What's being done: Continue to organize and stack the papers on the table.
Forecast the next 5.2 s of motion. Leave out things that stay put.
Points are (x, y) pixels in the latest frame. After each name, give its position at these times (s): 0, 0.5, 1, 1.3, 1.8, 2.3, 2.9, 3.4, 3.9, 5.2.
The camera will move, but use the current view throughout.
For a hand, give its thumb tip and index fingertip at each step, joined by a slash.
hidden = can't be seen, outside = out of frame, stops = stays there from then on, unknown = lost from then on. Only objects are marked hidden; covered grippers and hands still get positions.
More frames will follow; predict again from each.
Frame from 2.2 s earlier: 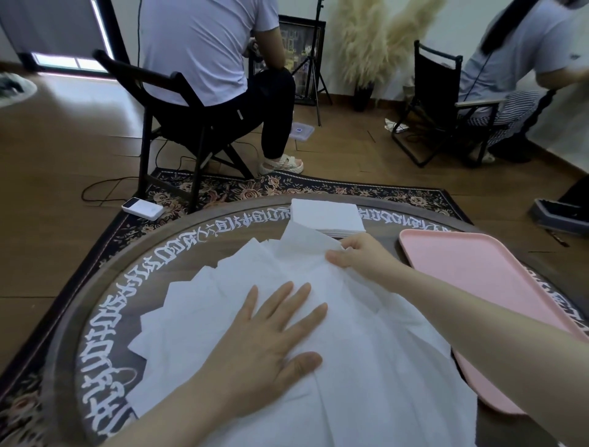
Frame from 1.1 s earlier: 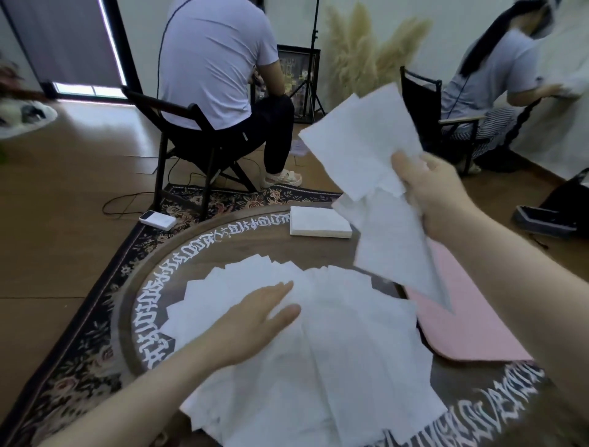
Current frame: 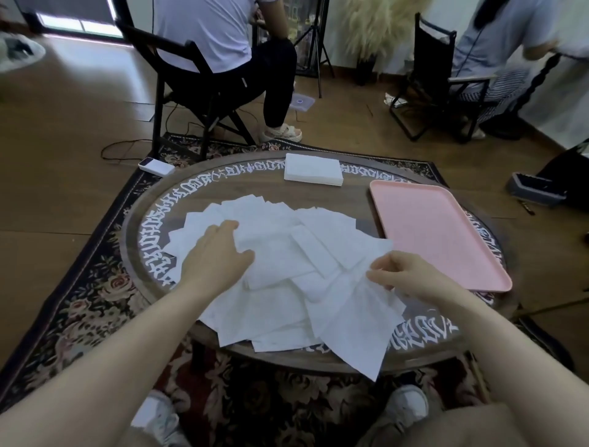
bunch of white paper napkins: (322, 267) (337, 274) (334, 280) (301, 250) (287, 246) (330, 222) (329, 208) (318, 215) (301, 244) (310, 261)
left hand: (248, 251)/(235, 221) (306, 285)/(310, 256) (360, 280)/(357, 272) (240, 203)/(251, 207) (215, 203)/(219, 199) (212, 209)/(218, 208) (258, 224)/(267, 227) (290, 243)/(309, 240) (261, 185)/(299, 218) (287, 264)/(296, 246)
right hand: (366, 274)/(372, 273) (371, 280)/(376, 279) (350, 243)/(347, 248) (335, 259)/(348, 222) (324, 265)/(316, 219) (359, 206)/(355, 208) (365, 216)/(354, 219) (349, 212)/(337, 204) (349, 225)/(330, 229) (359, 220)/(335, 232)

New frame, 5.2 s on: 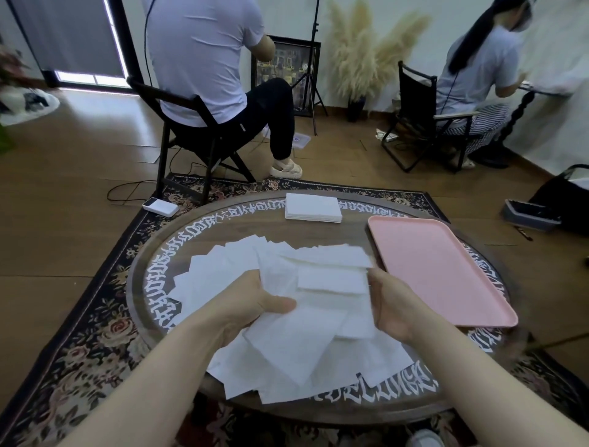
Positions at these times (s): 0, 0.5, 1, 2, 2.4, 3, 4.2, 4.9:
bunch of white paper napkins: (315, 304) (328, 293) (321, 264) (310, 277) (313, 264) (317, 298) (324, 280) (333, 286)
left hand: (293, 308)/(301, 289) (295, 332)/(302, 312) (288, 258)/(296, 250) (300, 280)/(299, 255) (285, 253)/(290, 246) (318, 273)/(328, 279) (308, 262)/(312, 250) (323, 278)/(327, 265)
right hand: (360, 260)/(338, 273) (368, 256)/(363, 254) (342, 258)/(339, 243) (343, 264)/(344, 256) (366, 240)/(371, 238) (336, 253)/(336, 247) (338, 244)/(342, 225) (360, 235)/(359, 227)

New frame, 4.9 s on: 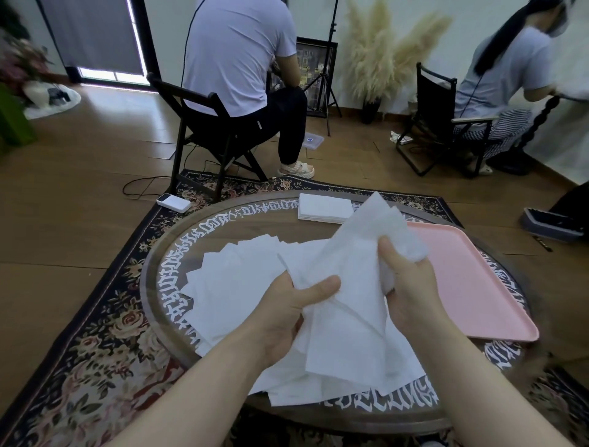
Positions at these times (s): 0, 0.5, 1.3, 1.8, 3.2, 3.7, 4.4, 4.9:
bunch of white paper napkins: (348, 290) (337, 292) (327, 280) (328, 285) (324, 299) (322, 287) (329, 281) (330, 283)
left hand: (340, 282)/(343, 268) (305, 266)/(307, 254) (299, 249)/(296, 241) (303, 248)/(306, 243) (322, 276)/(326, 259) (294, 250)/(301, 248) (301, 254)/(316, 249) (299, 250)/(314, 246)
right hand: (377, 239)/(376, 231) (354, 262)/(348, 257) (359, 258)/(348, 250) (348, 260)/(341, 258) (329, 271)/(339, 252) (340, 280)/(333, 269) (347, 263)/(336, 255) (345, 268)/(333, 257)

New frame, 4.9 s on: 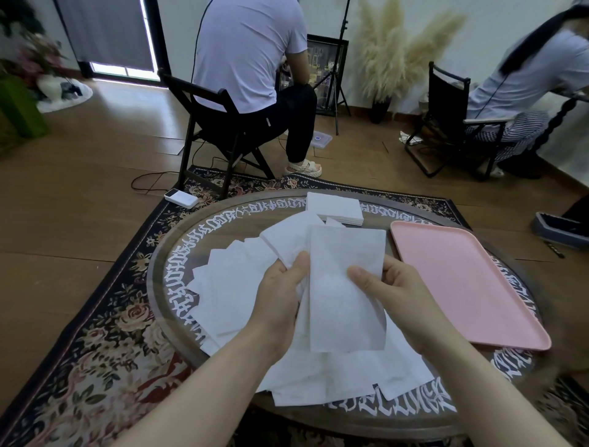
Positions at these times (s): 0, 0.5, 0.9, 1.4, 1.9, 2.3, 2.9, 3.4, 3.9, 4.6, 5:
bunch of white paper napkins: (338, 284) (337, 284) (336, 294) (338, 297) (332, 294) (331, 277) (346, 262) (334, 269) (352, 262) (340, 269) (347, 265)
left hand: (306, 249)/(322, 246) (313, 248)/(326, 246) (328, 277)/(337, 264) (333, 283)/(341, 270) (322, 275)/(328, 266) (302, 248)/(319, 244) (299, 255)/(305, 251) (292, 241)/(302, 239) (267, 246)/(269, 261) (300, 252)/(310, 244) (308, 250)/(287, 276)
right hand: (354, 269)/(341, 257) (352, 269)/(340, 259) (348, 262)/(359, 238) (348, 270)/(358, 257) (348, 274)/(356, 265) (350, 268)/(341, 257) (389, 245)/(374, 226) (368, 260)/(351, 243) (386, 243)/(363, 224) (372, 249)/(347, 230) (379, 246)/(356, 232)

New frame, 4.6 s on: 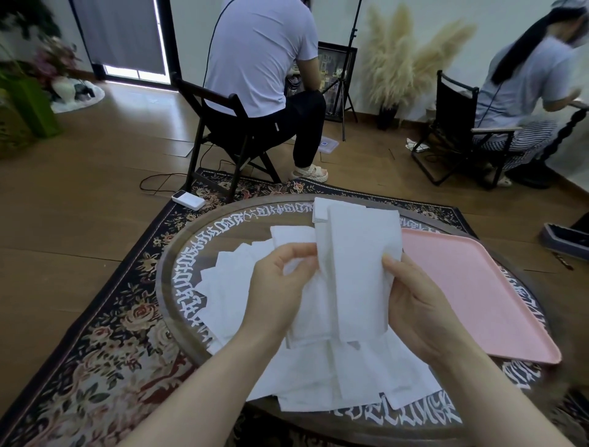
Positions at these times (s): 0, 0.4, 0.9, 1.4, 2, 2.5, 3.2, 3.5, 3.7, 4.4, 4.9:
bunch of white paper napkins: (350, 275) (357, 271) (359, 274) (338, 295) (340, 299) (341, 300) (336, 291) (340, 295) (343, 285) (353, 281) (331, 305)
left hand: (311, 257)/(321, 249) (318, 255)/(297, 281) (293, 233)/(284, 260) (304, 259)/(317, 263) (315, 267)/(334, 262) (319, 247)/(332, 266) (321, 271)/(338, 268) (314, 255)/(327, 237) (302, 247)/(303, 206) (305, 246)/(318, 248) (313, 259)/(320, 281)
right hand: (382, 256)/(358, 237) (390, 254)/(366, 238) (396, 253)/(370, 237) (357, 281)/(346, 267) (354, 281)/(344, 269) (355, 281)/(344, 269) (342, 292)/(352, 278) (351, 288)/(342, 277) (361, 277)/(352, 268) (379, 268)/(367, 256) (344, 292)/(339, 292)

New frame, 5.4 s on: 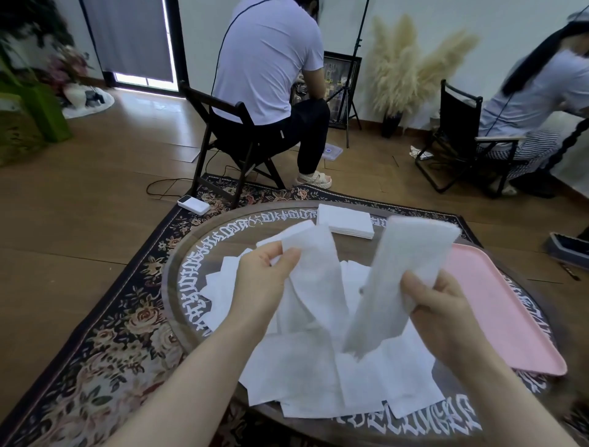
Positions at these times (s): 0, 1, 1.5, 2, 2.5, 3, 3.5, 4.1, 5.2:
bunch of white paper napkins: (387, 286) (352, 305) (342, 305) (349, 301) (355, 294) (343, 317) (361, 307) (362, 308) (342, 280)
left hand: (296, 250)/(309, 250) (322, 251)/(344, 263) (330, 272)/(347, 280) (326, 253)/(344, 255) (303, 257)/(306, 238) (317, 277)/(320, 281) (327, 258)/(339, 266) (333, 260)/(344, 262) (311, 278)/(311, 275)
right hand: (394, 275)/(384, 264) (361, 287)/(346, 281) (360, 276)/(376, 248) (362, 293)/(350, 279) (376, 276)/(368, 260) (345, 308)/(344, 306) (368, 283)/(356, 273) (366, 283)/(353, 273) (365, 292)/(376, 290)

